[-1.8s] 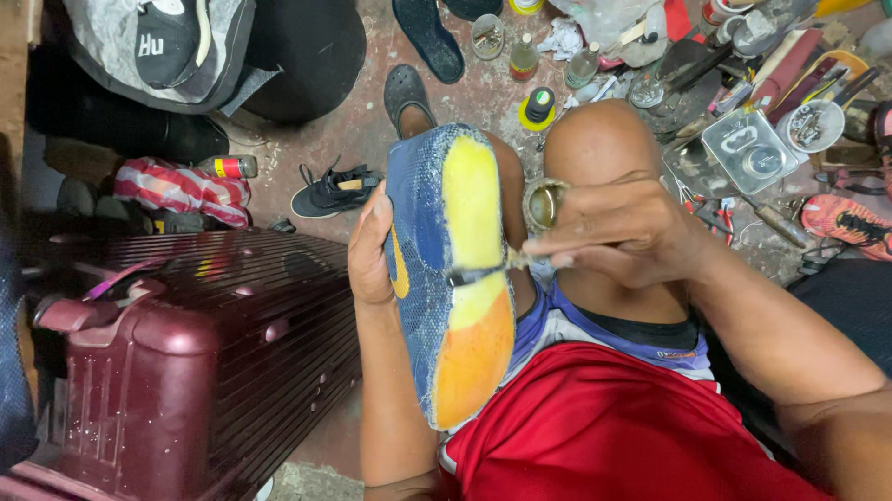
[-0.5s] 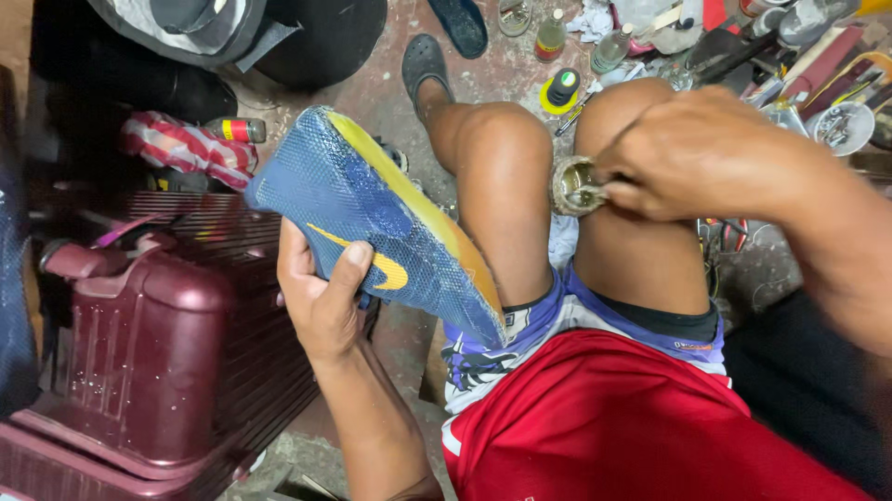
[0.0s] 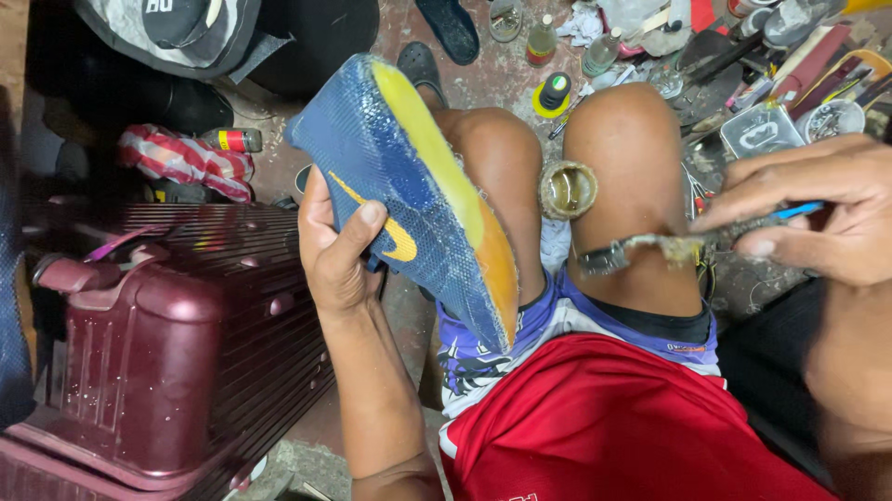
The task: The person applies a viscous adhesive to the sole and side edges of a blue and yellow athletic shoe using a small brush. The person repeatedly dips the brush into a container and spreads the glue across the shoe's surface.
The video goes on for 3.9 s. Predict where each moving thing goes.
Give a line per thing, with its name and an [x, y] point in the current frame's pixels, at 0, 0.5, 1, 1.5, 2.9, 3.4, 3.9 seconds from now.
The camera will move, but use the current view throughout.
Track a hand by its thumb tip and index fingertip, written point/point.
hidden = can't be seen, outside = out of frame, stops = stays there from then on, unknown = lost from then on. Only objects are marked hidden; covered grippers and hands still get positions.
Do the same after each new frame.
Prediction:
blue and yellow athletic shoe: [407, 198] [456, 177] [463, 189] [463, 204] [440, 179] [444, 180] [468, 202]
small glue brush with blue and black handle: [690, 242] [609, 254] [579, 207] [571, 188] [574, 254] [570, 244] [560, 209]
left hand: [376, 205]/[362, 139] [434, 190]/[428, 118] [439, 192]/[440, 114] [442, 198]/[446, 120] [427, 185]/[425, 116] [430, 187]/[428, 123] [410, 185]/[420, 126]
right hand: [734, 246]/[706, 216] [648, 267]/[623, 237] [612, 218]/[600, 190] [608, 193]/[593, 165] [615, 256]/[585, 231] [609, 246]/[584, 223] [591, 223]/[574, 195]

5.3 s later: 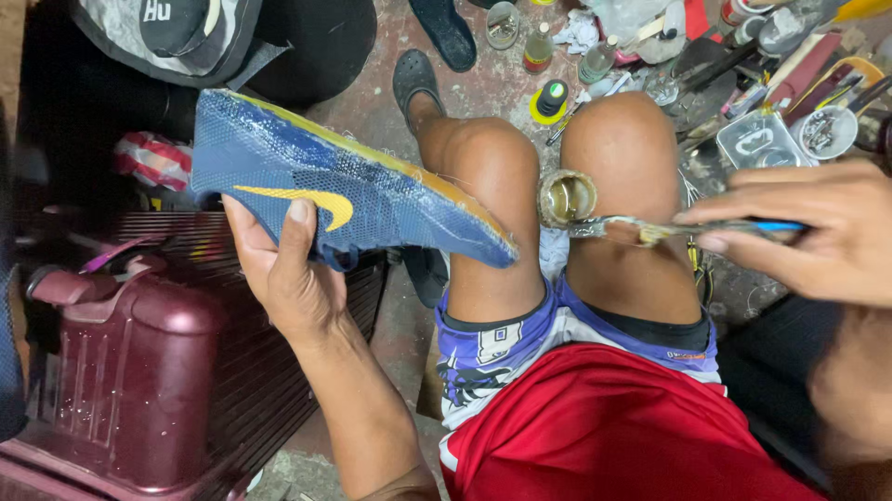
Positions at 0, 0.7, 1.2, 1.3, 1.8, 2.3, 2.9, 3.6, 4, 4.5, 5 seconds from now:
blue and yellow athletic shoe: [341, 181] [384, 165] [390, 169] [389, 171] [398, 172] [384, 159] [382, 166] [382, 167] [380, 165] [377, 173] [409, 201]
small glue brush with blue and black handle: [669, 228] [597, 242] [574, 234] [568, 228] [586, 193] [556, 209] [559, 220] [561, 210] [563, 211] [583, 247] [528, 216]
left hand: [303, 202]/[243, 149] [346, 183]/[279, 126] [363, 197]/[290, 137] [361, 199]/[289, 141] [366, 195]/[294, 131] [368, 179]/[303, 131] [335, 167]/[283, 116] [339, 170]/[285, 122] [328, 164]/[284, 118] [306, 179]/[276, 131] [324, 197]/[319, 147]
right hand: [706, 242]/[677, 207] [629, 271]/[616, 237] [604, 260]/[591, 225] [601, 258]/[584, 220] [602, 223]/[597, 185] [580, 247]/[568, 203] [595, 256]/[573, 216] [594, 246]/[583, 204] [598, 251]/[579, 211] [618, 272]/[605, 233] [552, 238]/[537, 204]

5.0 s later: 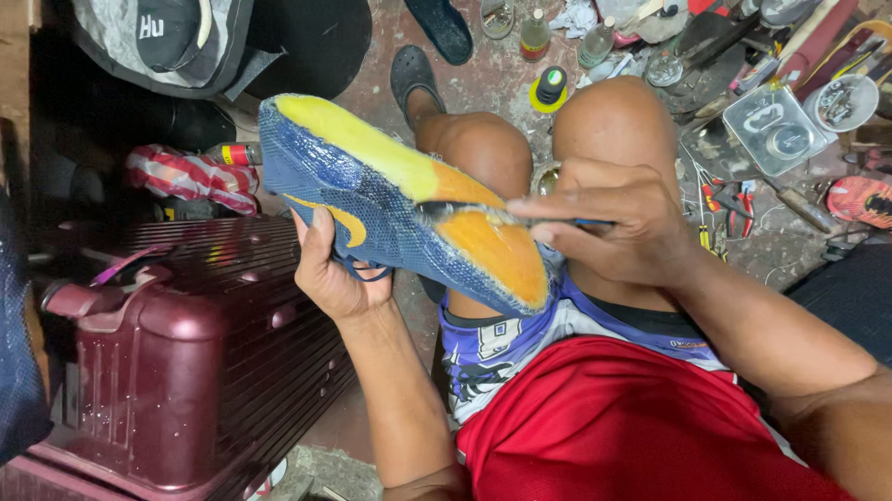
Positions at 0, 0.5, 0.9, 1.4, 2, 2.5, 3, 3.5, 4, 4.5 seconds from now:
blue and yellow athletic shoe: [397, 206] [317, 226] [358, 221] [374, 224] [373, 208] [379, 209] [384, 210] [393, 204] [384, 204] [386, 205]
small glue brush with blue and black handle: [513, 216] [615, 187] [574, 184] [681, 204] [610, 246] [603, 229] [602, 219] [600, 215] [631, 236] [611, 224]
left hand: [311, 210]/[303, 160] [236, 264]/[250, 220] [292, 262]/[291, 219] [317, 252]/[304, 205] [331, 247]/[294, 190] [333, 239]/[305, 185] [340, 240]/[308, 188] [347, 240]/[316, 188] stops
right hand: [540, 236]/[520, 203] [641, 213]/[650, 187] [590, 205]/[605, 191] [711, 225]/[685, 187] [642, 269]/[634, 237] [633, 257]/[625, 223] [634, 250]/[621, 211] [631, 247]/[617, 208] [658, 260]/[658, 226] [645, 249]/[632, 216]

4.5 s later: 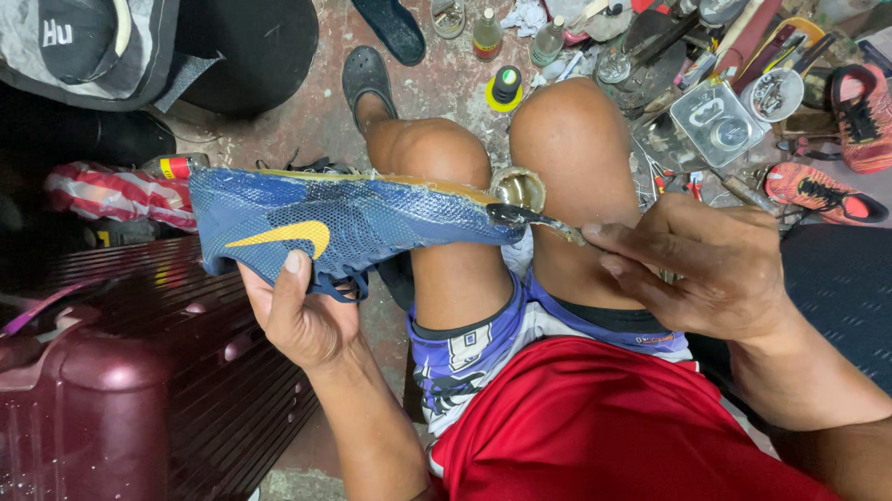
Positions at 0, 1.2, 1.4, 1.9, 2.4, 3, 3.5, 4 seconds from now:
blue and yellow athletic shoe: [341, 223] [375, 227] [377, 227] [372, 216] [363, 229] [325, 245] [345, 232] [339, 227]
small glue brush with blue and black handle: [577, 235] [531, 235] [553, 182] [532, 153] [464, 171] [489, 206] stops
left hand: [299, 258]/[259, 202] [318, 263]/[286, 200] [304, 258]/[285, 196] [288, 237]/[302, 196] [350, 297]/[314, 228] [345, 273]/[277, 248] [352, 262]/[304, 233] [332, 261]/[296, 225]
right hand: [611, 259]/[598, 228] [577, 255]/[555, 224] [578, 208]/[566, 172] [509, 253]/[525, 179] [457, 245]/[485, 190] [538, 234]/[510, 188] [537, 232]/[506, 188] [540, 236]/[507, 196]

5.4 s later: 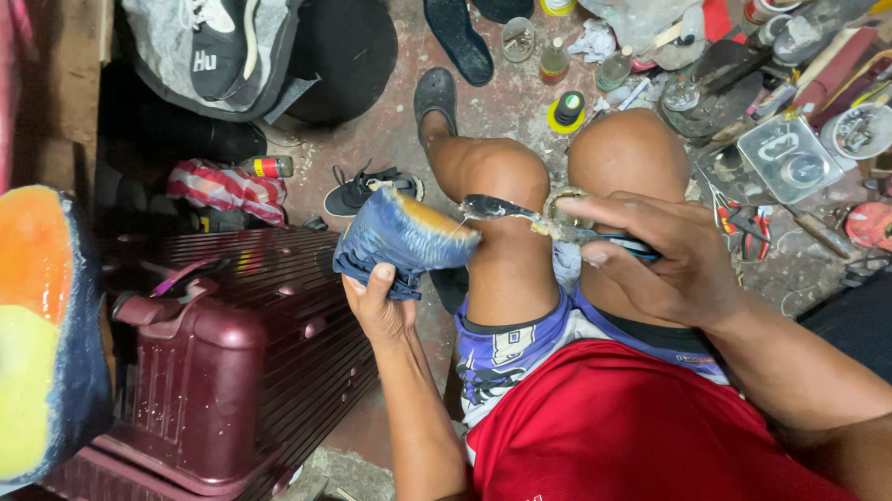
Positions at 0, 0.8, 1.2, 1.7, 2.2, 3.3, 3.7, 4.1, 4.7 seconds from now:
blue and yellow athletic shoe: [401, 239] [401, 262] [344, 227] [353, 234] [329, 222] [427, 215] [335, 160] [360, 150] [328, 190]
small glue brush with blue and black handle: [557, 228] [468, 260] [623, 196] [585, 212] [691, 216] [560, 240] [625, 174] [582, 216] [599, 182]
left hand: [386, 268]/[365, 225] [380, 284]/[364, 237] [338, 327]/[333, 251] [331, 310]/[339, 255] [325, 280]/[333, 234] [391, 251]/[421, 213] [382, 257]/[348, 196] [388, 249]/[348, 210] [314, 229]/[316, 204]
right hand: [588, 256]/[573, 207] [499, 279]/[474, 247] [650, 212]/[648, 184] [595, 225]/[616, 219] [718, 215]/[689, 197] [589, 227]/[569, 216] [652, 186]/[633, 164] [624, 234]/[629, 235] [600, 180]/[592, 179]

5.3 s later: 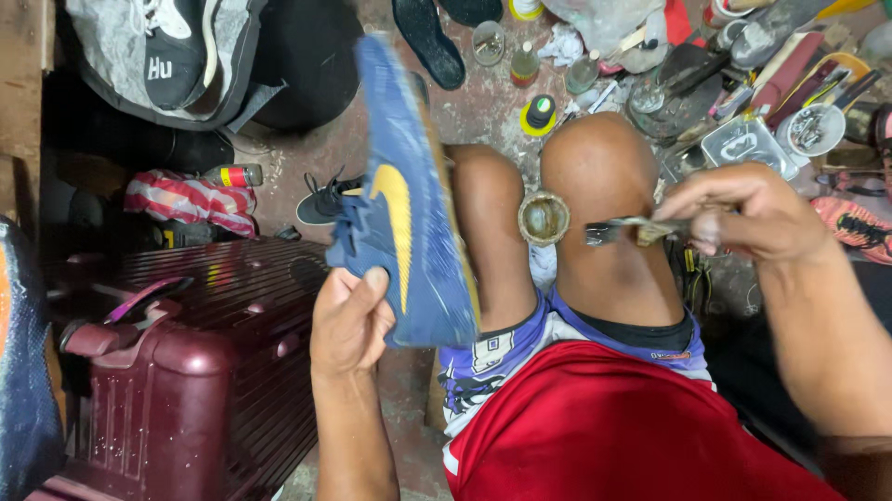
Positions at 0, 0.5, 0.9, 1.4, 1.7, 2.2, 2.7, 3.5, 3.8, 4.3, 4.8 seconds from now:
blue and yellow athletic shoe: [411, 209] [467, 190] [471, 188] [477, 193] [474, 193] [467, 194] [468, 192] [469, 177] [454, 170] [463, 184] [449, 178]
small glue brush with blue and black handle: [662, 228] [719, 222] [629, 202] [604, 194] [599, 202] [578, 229] [570, 263] [564, 218] [597, 213] [569, 221] [577, 269]
left hand: [378, 269]/[399, 262] [413, 271]/[438, 218] [414, 269]/[443, 223] [425, 267]/[451, 226] [426, 267]/[449, 222] [425, 267]/[447, 220] [419, 260]/[441, 213] [411, 249]/[435, 196] [407, 240]/[433, 195] [418, 245]/[445, 201] [395, 235]/[420, 189]
right hand: [685, 224]/[651, 211] [753, 239]/[719, 198] [653, 218]/[654, 180] [629, 206]/[625, 172] [624, 217]/[616, 184] [613, 234]/[597, 207] [607, 264]/[582, 239] [588, 222]/[569, 201] [623, 218]/[609, 194] [606, 212]/[586, 198] [623, 252]/[593, 235]

